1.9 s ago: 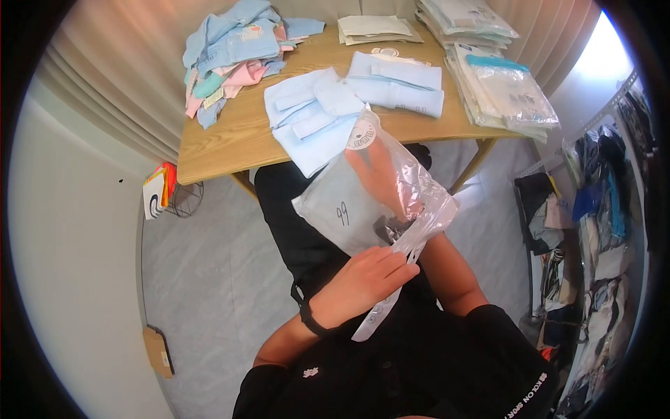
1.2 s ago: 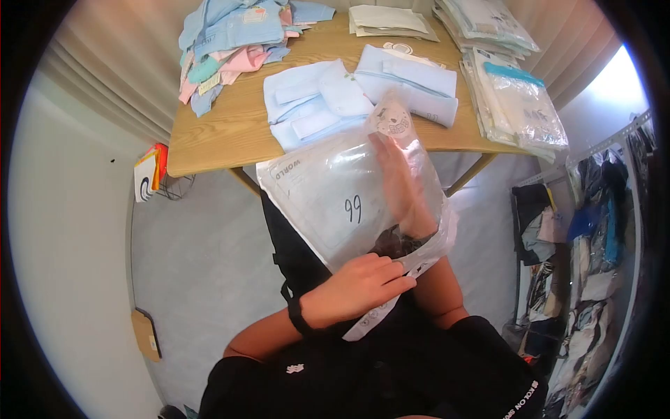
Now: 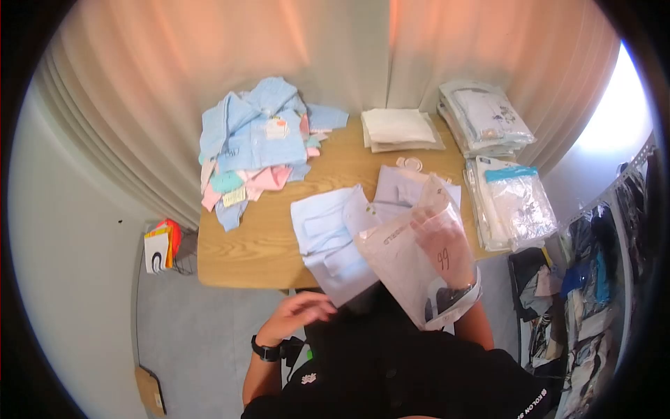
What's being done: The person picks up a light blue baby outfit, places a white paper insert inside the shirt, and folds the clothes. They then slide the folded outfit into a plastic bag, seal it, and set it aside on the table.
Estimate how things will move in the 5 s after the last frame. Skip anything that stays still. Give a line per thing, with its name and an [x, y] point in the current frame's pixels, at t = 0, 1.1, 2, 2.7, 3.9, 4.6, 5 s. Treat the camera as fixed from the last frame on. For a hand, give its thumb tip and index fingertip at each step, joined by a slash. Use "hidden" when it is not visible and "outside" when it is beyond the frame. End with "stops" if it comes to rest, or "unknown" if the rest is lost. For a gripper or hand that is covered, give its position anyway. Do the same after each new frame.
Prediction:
clear plastic bag marked 66: [424, 257] [434, 256] stops
left hand: [315, 312]/[327, 303] [292, 282]/[283, 250] [264, 287]/[283, 264] [264, 286]/[286, 273] [312, 342]/[319, 330] [315, 314]/[310, 315] [307, 314]/[301, 314]
right hand: [443, 226]/[427, 212] [408, 268]/[417, 234] [413, 260]/[420, 234] [413, 260]/[419, 232] [416, 259]/[421, 233] [411, 268]/[418, 248] [414, 261]/[422, 232]

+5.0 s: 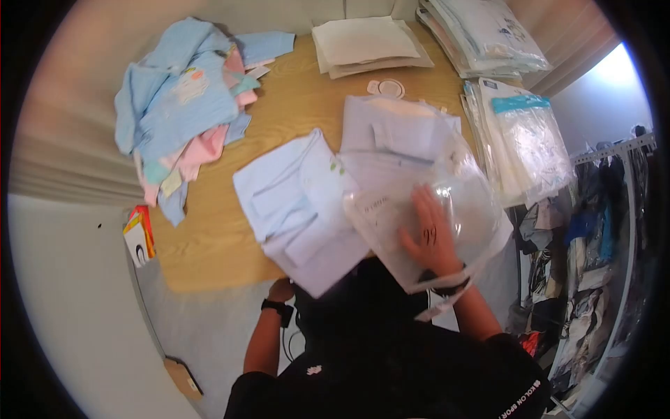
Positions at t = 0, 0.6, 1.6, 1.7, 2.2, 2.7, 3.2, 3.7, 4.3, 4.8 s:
clear plastic bag marked 66: [431, 220] [328, 267] [230, 220] [230, 222] [228, 225] [239, 216] [235, 216] [230, 226] [231, 234] [231, 234]
left hand: [293, 280]/[287, 279] [344, 311]/[299, 254] [201, 253]/[195, 240] [196, 252]/[181, 244] [205, 254]/[192, 244] [212, 249]/[202, 238] [212, 248]/[200, 240] [211, 254]/[199, 246] unknown
right hand: [405, 232]/[414, 194] [305, 271]/[303, 209] [333, 285]/[318, 282] [342, 248]/[328, 235] [351, 218]/[347, 197] [350, 215]/[347, 205] stops

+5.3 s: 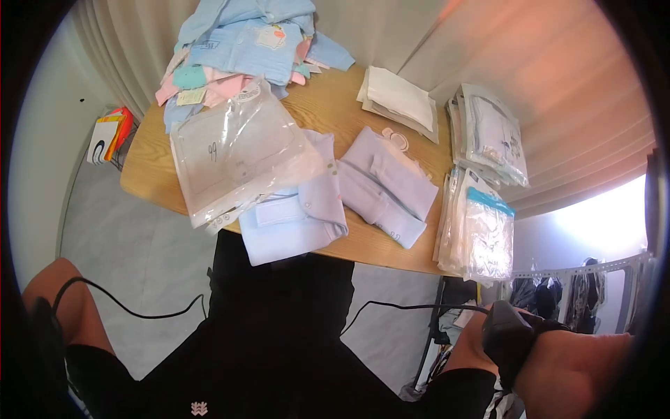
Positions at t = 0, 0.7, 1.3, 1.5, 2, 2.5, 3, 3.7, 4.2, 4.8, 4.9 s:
clear plastic bag marked 66: [239, 152] [239, 152] [244, 145] [241, 149] [244, 146] [240, 148] [231, 153] [231, 153] [231, 153] [264, 160] [268, 163]
folded light blue baby garment with green print: [295, 204] [295, 204] [279, 210] [271, 219] [269, 224] [267, 224] [256, 225] [279, 239] [291, 252] [286, 270] [283, 272]
right hand: [535, 367]/[571, 355] [444, 369]/[495, 356] [311, 231]/[331, 215] [293, 249]/[306, 231] [277, 266]/[283, 252] [303, 230]/[313, 210] [290, 218]/[316, 175] [283, 275]/[313, 245] [296, 275]/[303, 254] [301, 295]/[304, 267] [300, 296]/[301, 268]

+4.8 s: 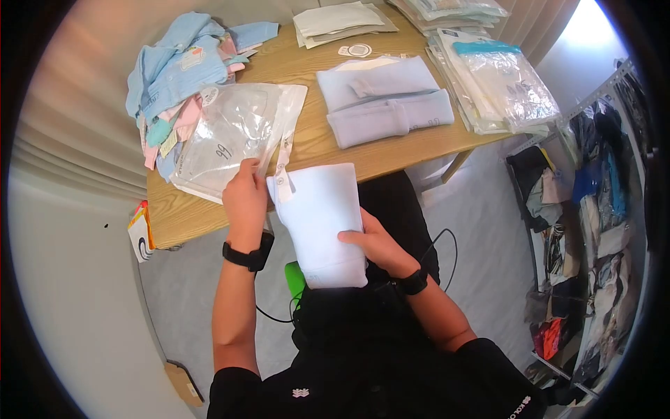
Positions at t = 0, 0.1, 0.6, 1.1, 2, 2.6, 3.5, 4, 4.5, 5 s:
clear plastic bag marked 66: [239, 138] [240, 137] [282, 155] [272, 145] [292, 150] [278, 151] [257, 172] [266, 169] [272, 169] [270, 162]
folded light blue baby garment with green print: [322, 223] [320, 226] [289, 256] [324, 234] [302, 140] [283, 137] [261, 150] [277, 149] [278, 156] [273, 149]
left hand: [257, 176]/[256, 163] [252, 178]/[250, 167] [248, 227]/[240, 198] [259, 230]/[271, 206] [280, 232]/[292, 212] [283, 219]/[291, 196] [292, 197]/[296, 176] [297, 210]/[304, 194] [296, 227]/[261, 199] [263, 195]/[256, 170]
right hand: [340, 236]/[332, 207] [339, 237]/[328, 209] [334, 267]/[310, 240] [341, 225]/[326, 196] [341, 170]/[354, 146] [310, 163]/[318, 148] [295, 169]/[289, 162] [313, 166]/[319, 147] [305, 195]/[316, 162] [289, 190]/[287, 167]

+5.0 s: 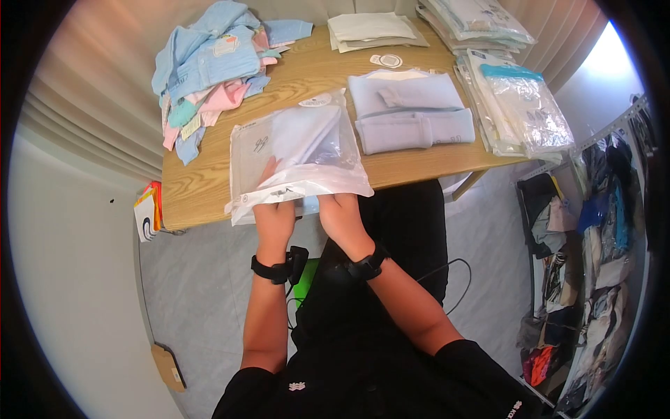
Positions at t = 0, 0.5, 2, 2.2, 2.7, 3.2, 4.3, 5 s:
clear plastic bag marked 66: [297, 157] [309, 153] [291, 160] [291, 160] [292, 163] [288, 162] stops
folded light blue baby garment with green print: [301, 145] [295, 137] [287, 153] [287, 154] [287, 157] [283, 156] stops
left hand: [286, 189]/[282, 163] [275, 175]/[274, 166] [274, 173]/[244, 154] [271, 171]/[247, 158] [269, 173]/[252, 155] [275, 166]/[241, 156] [279, 169]/[267, 149] [262, 161]/[235, 155]
right hand: [313, 187]/[313, 165] [283, 164]/[302, 134] [287, 163]/[296, 134] [289, 166]/[295, 138] [294, 162]/[300, 139] [282, 163]/[282, 145] [276, 165]/[288, 143] [278, 190]/[278, 161]

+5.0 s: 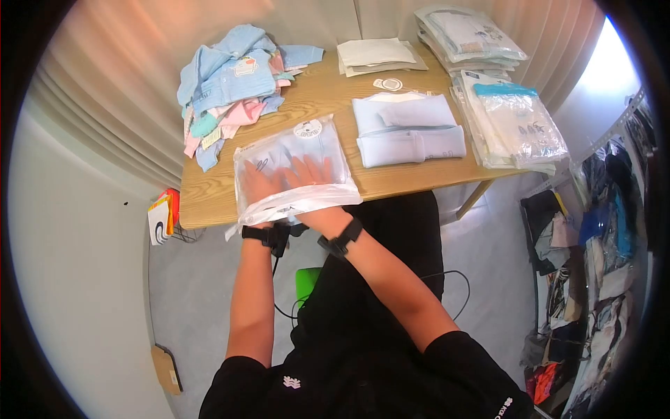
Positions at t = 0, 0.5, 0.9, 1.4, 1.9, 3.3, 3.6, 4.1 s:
clear plastic bag marked 66: [293, 172] [292, 175] [288, 168] [288, 173] [303, 189] [304, 197] [313, 194] [313, 184]
folded light blue baby garment with green print: [291, 162] [290, 167] [287, 161] [285, 165] [299, 180] [298, 190] [307, 186] [307, 178]
left hand: [274, 171]/[250, 164] [291, 226]/[275, 203] [264, 198]/[274, 197] [270, 204]/[284, 201] [278, 223]/[295, 220] [274, 234]/[286, 225] [315, 222]/[323, 226] [304, 215]/[312, 215]
right hand: [286, 195]/[288, 170] [295, 210]/[288, 192] [290, 200]/[288, 186] [279, 213]/[274, 190] [260, 223]/[255, 191] [300, 224]/[308, 187] [317, 229]/[314, 202] [318, 209]/[314, 193]

